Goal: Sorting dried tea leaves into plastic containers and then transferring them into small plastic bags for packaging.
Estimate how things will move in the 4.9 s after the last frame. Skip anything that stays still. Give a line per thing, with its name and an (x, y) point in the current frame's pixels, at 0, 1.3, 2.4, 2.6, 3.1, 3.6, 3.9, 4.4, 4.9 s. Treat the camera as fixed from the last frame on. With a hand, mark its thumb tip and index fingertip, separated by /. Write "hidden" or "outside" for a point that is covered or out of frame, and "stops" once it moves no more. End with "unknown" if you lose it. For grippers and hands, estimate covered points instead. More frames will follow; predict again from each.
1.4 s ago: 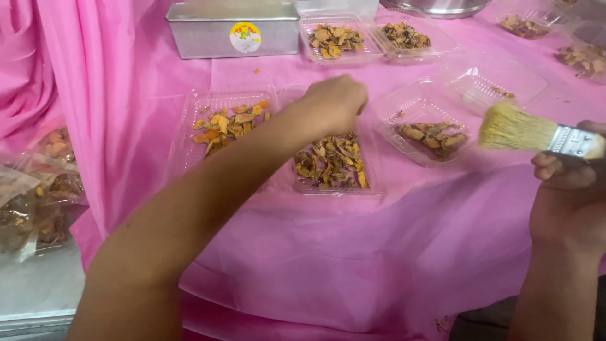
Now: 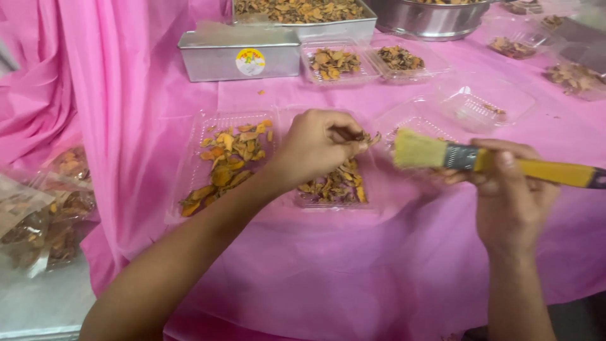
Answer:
yellow-handled paintbrush: (492, 162) (449, 169) (546, 173) (594, 175) (500, 172) (433, 158) (416, 169) (449, 180) (557, 171)
pinch of dried leaves: (369, 140) (342, 145) (422, 84) (427, 148) hidden hidden hidden hidden hidden
pinch of dried leaves: hidden hidden hidden hidden (332, 148) (334, 148) (329, 145) (361, 136) hidden
left hand: (366, 147)/(369, 142) (336, 146)/(344, 143) (412, 86)/(418, 78) (425, 109)/(432, 111) (330, 155)/(327, 144) (329, 144)/(329, 141) (327, 147)/(332, 144) (363, 132)/(366, 130) (370, 136)/(375, 142)
right hand: (502, 157)/(485, 150) (438, 166)/(423, 151) (565, 171)/(534, 157) outside/(589, 157) (511, 166)/(484, 167) (424, 154)/(411, 143) (410, 158)/(394, 147) (451, 176)/(427, 160) (588, 168)/(554, 152)

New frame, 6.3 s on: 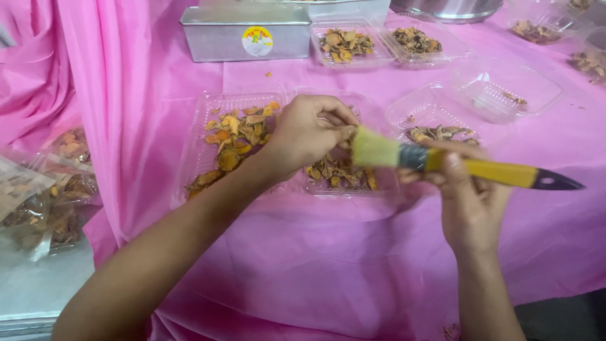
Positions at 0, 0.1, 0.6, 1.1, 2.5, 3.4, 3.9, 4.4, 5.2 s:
yellow-handled paintbrush: (454, 163) (451, 162) (601, 165) (574, 165) (462, 185) (581, 187) (506, 178) (461, 163) (572, 173)
pinch of dried leaves: hidden hidden hidden hidden hidden hidden (345, 145) (357, 147) (444, 98)
left hand: (352, 135)/(359, 127) (356, 135)/(361, 127) (449, 84)/(457, 90) (319, 178)/(343, 187) (369, 131)/(366, 140) (356, 185)/(365, 177) (349, 161)/(349, 148) (356, 149)/(364, 139) (447, 101)/(447, 97)
right hand: (440, 159)/(423, 148) (447, 156)/(428, 144) outside/(596, 148) outside/(570, 148) (463, 178)/(439, 166) outside/(578, 172) (515, 169)/(487, 164) (453, 156)/(434, 148) (589, 171)/(556, 156)

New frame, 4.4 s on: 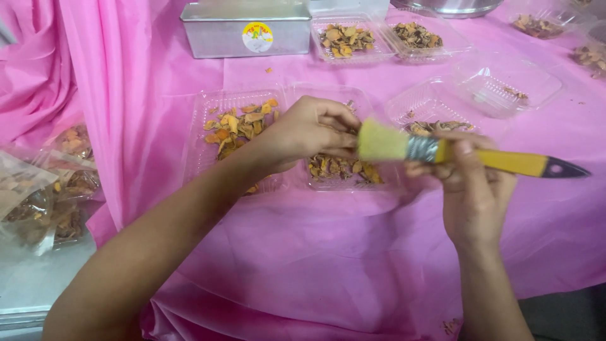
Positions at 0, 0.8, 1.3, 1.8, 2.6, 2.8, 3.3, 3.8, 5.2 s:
yellow-handled paintbrush: (459, 154) (569, 163) (591, 175) (548, 170) (515, 180) (511, 183) (472, 176) (448, 168) (595, 179)
pinch of dried leaves: (356, 140) (443, 90) hidden hidden hidden hidden hidden hidden hidden
pinch of dried leaves: hidden hidden hidden hidden hidden (333, 164) (336, 158) (358, 123) hidden
left hand: (355, 142)/(363, 132) (446, 93)/(446, 90) (346, 135)/(351, 113) (315, 190)/(341, 160) (333, 170)/(349, 149) (317, 185)/(337, 162) (322, 169)/(342, 166) (351, 137)/(355, 123) (367, 162)/(388, 167)
right hand: (451, 148)/(432, 139) (586, 161)/(554, 147) outside/(579, 155) (570, 165)/(536, 159) (528, 171)/(498, 167) (521, 174)/(490, 169) (475, 167)/(452, 167) (453, 156)/(433, 148) outside/(587, 162)

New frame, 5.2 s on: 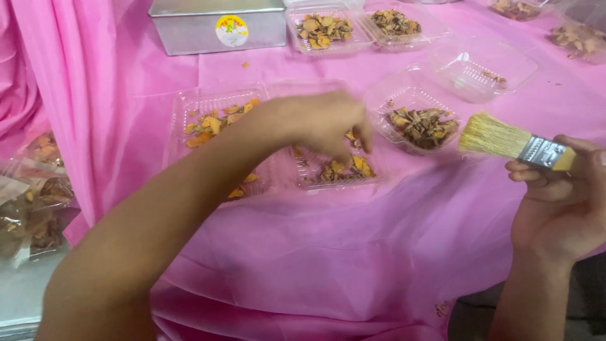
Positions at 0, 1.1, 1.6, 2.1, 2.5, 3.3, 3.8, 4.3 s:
yellow-handled paintbrush: (566, 159) (509, 168) (501, 166) (462, 170) (425, 145) (420, 147) (492, 132) (601, 152)
pinch of dried leaves: hidden (319, 151) (310, 160) (316, 159) (323, 131) (324, 117) (361, 97) hidden
left hand: (345, 153)/(367, 157) (303, 147)/(325, 161) (299, 184)/(333, 154) (305, 162)/(321, 169) (322, 131)/(328, 125) (330, 125)/(331, 111) (369, 98)/(371, 89) (377, 82)/(398, 95)
right hand: (594, 158)/(559, 142) (525, 164)/(499, 170) (516, 160)/(495, 162) (464, 161)/(442, 157) (422, 136)/(408, 129) (419, 134)/(401, 128) (502, 132)/(489, 126) outside/(592, 133)

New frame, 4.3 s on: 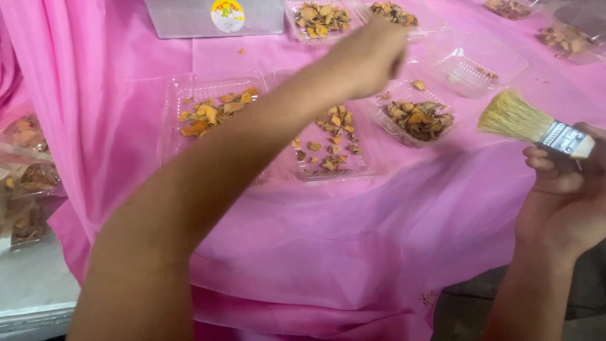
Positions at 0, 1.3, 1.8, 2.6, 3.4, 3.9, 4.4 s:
yellow-handled paintbrush: (589, 147) (462, 152) (427, 147) (571, 140) (537, 159) (509, 160) (514, 158)
pinch of dried leaves: hidden (345, 127) (330, 120) hidden hidden hidden hidden
pinch of dried leaves: hidden hidden hidden (324, 167) (329, 179) (337, 178) (344, 100)
left hand: (378, 75)/(398, 88) (349, 125)/(351, 120) (336, 117)/(339, 111) (436, 67)/(439, 66) (315, 171)/(359, 182) (315, 179)/(317, 168) (330, 98)/(347, 109)
right hand: (602, 159)/(580, 129) (465, 143)/(450, 137) (427, 135)/(410, 129) (593, 135)/(570, 125) (551, 169)/(530, 143) (527, 154)/(515, 153) (533, 153)/(525, 151)

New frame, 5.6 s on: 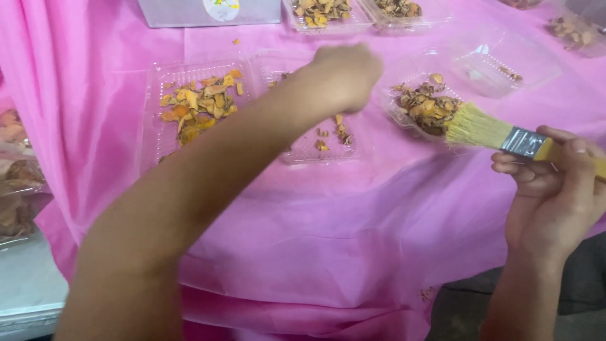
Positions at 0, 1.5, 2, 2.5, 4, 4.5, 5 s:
yellow-handled paintbrush: (547, 150) (513, 121) (546, 124) (571, 127) hidden (507, 157) (517, 122)
left hand: (353, 97)/(355, 90) (404, 51)/(400, 50) outside (151, 26)/(146, 23) (148, 41)/(174, 61) (149, 42)/(155, 45) outside
right hand: (572, 144)/(559, 140) (526, 117)/(510, 109) unknown

